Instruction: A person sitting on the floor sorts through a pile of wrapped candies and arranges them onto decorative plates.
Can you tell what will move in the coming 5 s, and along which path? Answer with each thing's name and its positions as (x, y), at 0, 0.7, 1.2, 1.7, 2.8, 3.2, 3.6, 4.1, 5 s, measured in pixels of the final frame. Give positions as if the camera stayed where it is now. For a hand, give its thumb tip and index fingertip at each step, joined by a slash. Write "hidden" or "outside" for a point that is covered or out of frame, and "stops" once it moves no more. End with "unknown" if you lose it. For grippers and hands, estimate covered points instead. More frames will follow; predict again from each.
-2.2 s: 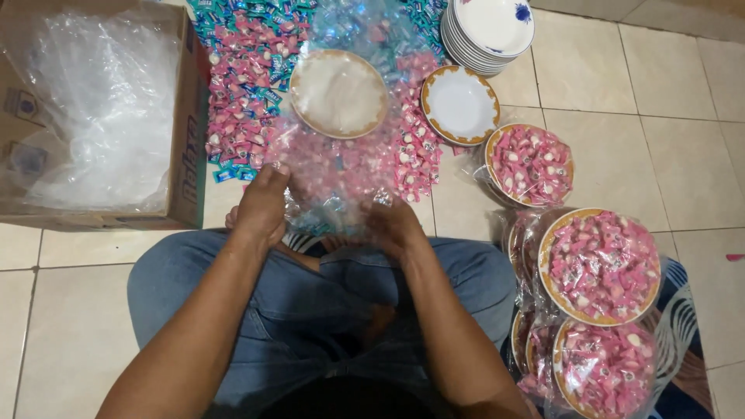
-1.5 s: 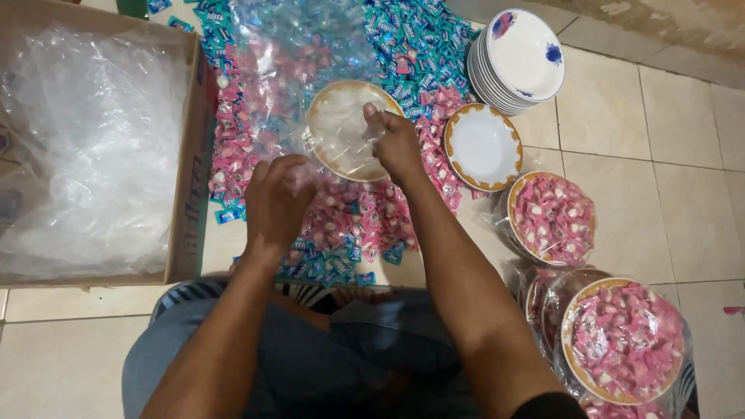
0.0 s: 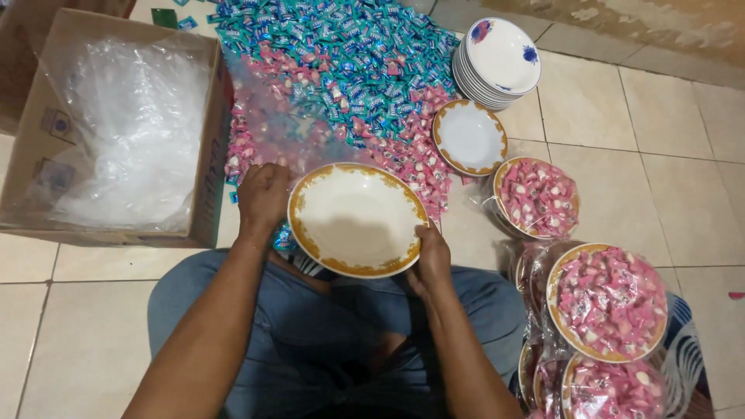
white plate with gold rim: (357, 220) (335, 216) (343, 233) (345, 223) (337, 191) (329, 156) (340, 120) (349, 96) (337, 129)
clear plastic bag: (285, 128) (285, 141) (326, 143) (344, 170) (339, 167) (332, 150) (350, 82) (359, 101) (342, 145)
left hand: (284, 161)/(291, 178) (291, 213)/(276, 200) (302, 222)/(292, 204) (303, 218)/(296, 189) (284, 204)/(295, 196) (268, 142)/(280, 137) (259, 22)/(277, 12) (302, 95)/(314, 88) (310, 156)/(318, 157)
right hand: (418, 231)/(416, 213) (382, 252)/(390, 231) (395, 181)/(396, 183) (399, 210)/(400, 217) (391, 202)/(389, 205) (406, 152)/(399, 153) (449, 43)/(451, 41) (429, 119)/(430, 118) (388, 154)/(384, 157)

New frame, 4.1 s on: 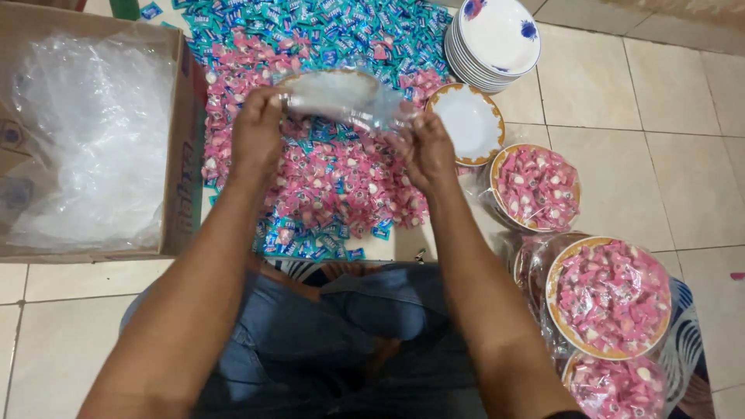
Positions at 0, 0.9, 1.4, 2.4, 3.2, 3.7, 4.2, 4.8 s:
white plate with gold rim: (329, 94) (323, 126) stops
clear plastic bag: (340, 101) (328, 144) (322, 135) (314, 114) (320, 124) (325, 123) (329, 130) (329, 130)
left hand: (274, 99)/(288, 90) (292, 159)/(301, 159) (284, 149)/(278, 134) (301, 113)/(305, 122) (297, 142)/(287, 135) (283, 126)/(278, 119) (266, 158)/(258, 166) (304, 219)/(295, 210)
right hand: (418, 118)/(419, 117) (377, 150)/(374, 154) (340, 172)/(358, 129) (305, 155)/(318, 109) (344, 144)/(336, 126) (396, 147)/(392, 143) (371, 206)/(365, 194) (410, 197)/(416, 194)

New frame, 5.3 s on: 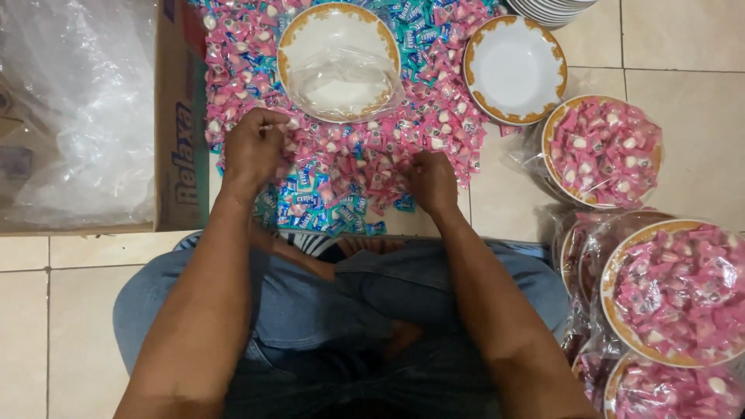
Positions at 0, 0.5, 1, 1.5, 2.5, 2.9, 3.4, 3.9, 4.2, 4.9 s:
handful of pink candies: hidden hidden hidden (432, 180) (339, 86) stops
left hand: (285, 131)/(292, 124) (286, 172)/(285, 172) (276, 141)/(286, 143) (293, 156)/(287, 149) (293, 136)/(293, 148) (300, 144)/(299, 149) (335, 174)/(333, 170) (282, 145)/(278, 136) (295, 170)/(286, 165) (307, 166)/(301, 159)
right hand: (406, 168)/(410, 164) (456, 163)/(455, 154) (425, 175)/(427, 170) (418, 172)/(415, 169) (447, 156)/(444, 157) (406, 183)/(407, 173) (420, 173)/(421, 169) (406, 185)/(416, 178) (421, 171)/(422, 161) (413, 183)/(412, 161)

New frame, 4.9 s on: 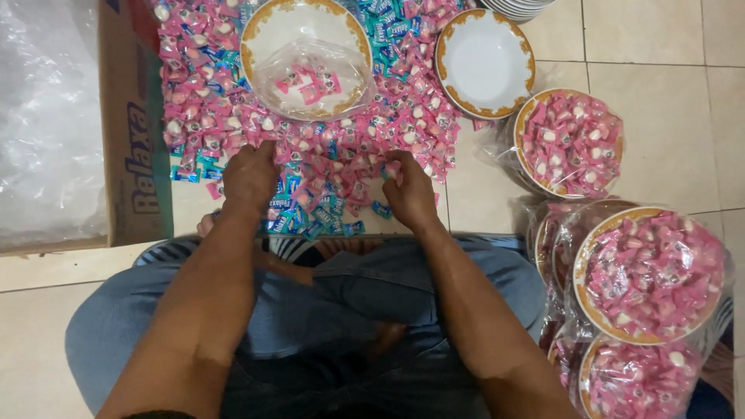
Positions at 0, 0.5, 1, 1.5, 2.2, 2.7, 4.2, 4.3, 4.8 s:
handful of pink candies: hidden (404, 174) (373, 153) (309, 83) (309, 83) (309, 83) hidden hidden hidden
left hand: (276, 167)/(270, 159) (263, 161)/(260, 163) (260, 129)/(261, 108) (251, 77)/(248, 65) (296, 170)/(288, 175) (281, 160)/(280, 159) (251, 37)/(275, 69) (269, 33)/(271, 44) (239, 129)/(240, 139)
right hand: (387, 182)/(386, 159) (395, 177)/(393, 166) (396, 126)/(371, 133) (426, 92)/(406, 101) (420, 191)/(429, 182) (361, 187)/(373, 177) (356, 70)/(351, 82) (350, 38)/(343, 54) (453, 149)/(444, 147)

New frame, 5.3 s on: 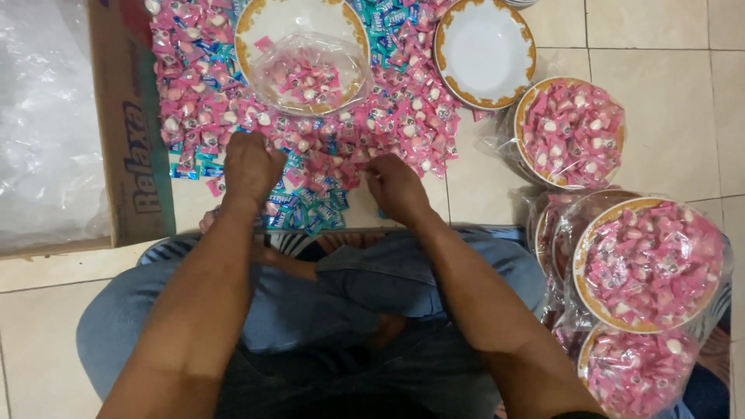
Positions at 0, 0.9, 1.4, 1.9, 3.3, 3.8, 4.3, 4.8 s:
left hand: (273, 151)/(266, 150) (311, 169)/(318, 148) (302, 174)/(303, 168) (264, 132)/(270, 131) (301, 160)/(287, 173) (287, 161)/(279, 177) (275, 179)/(275, 179) (312, 83)/(298, 91)
right hand: (370, 176)/(366, 167) (369, 164)/(375, 163) (391, 164)/(390, 156) (378, 173)/(382, 173) (363, 199)/(367, 190) (358, 41)/(352, 60) (463, 127)/(446, 130) (434, 138)/(423, 139)

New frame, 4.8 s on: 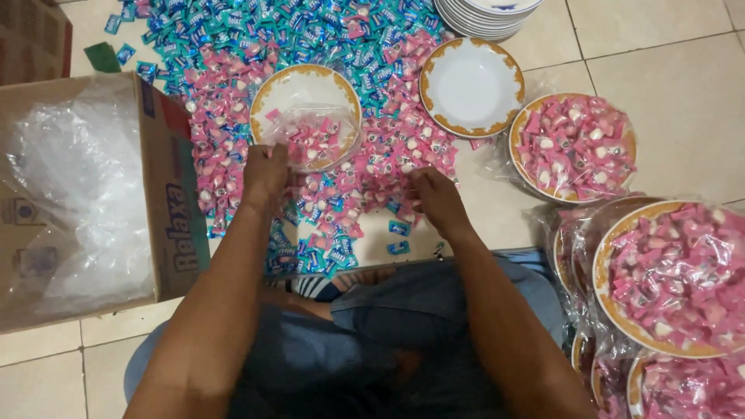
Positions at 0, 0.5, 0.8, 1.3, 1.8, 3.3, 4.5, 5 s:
left hand: (295, 147)/(289, 155) (275, 105)/(290, 128) (260, 120)/(263, 117) (337, 203)/(335, 206) (335, 225)/(330, 215) (298, 224)/(304, 218) (262, 210)/(249, 214) (362, 237)/(357, 224)
right hand: (415, 175)/(409, 177) (317, 172)/(314, 173) (303, 166)/(305, 163) (424, 182)/(423, 173) (447, 165)/(449, 162) (447, 212)/(459, 203) (429, 205)/(434, 203) (420, 200)/(432, 200)

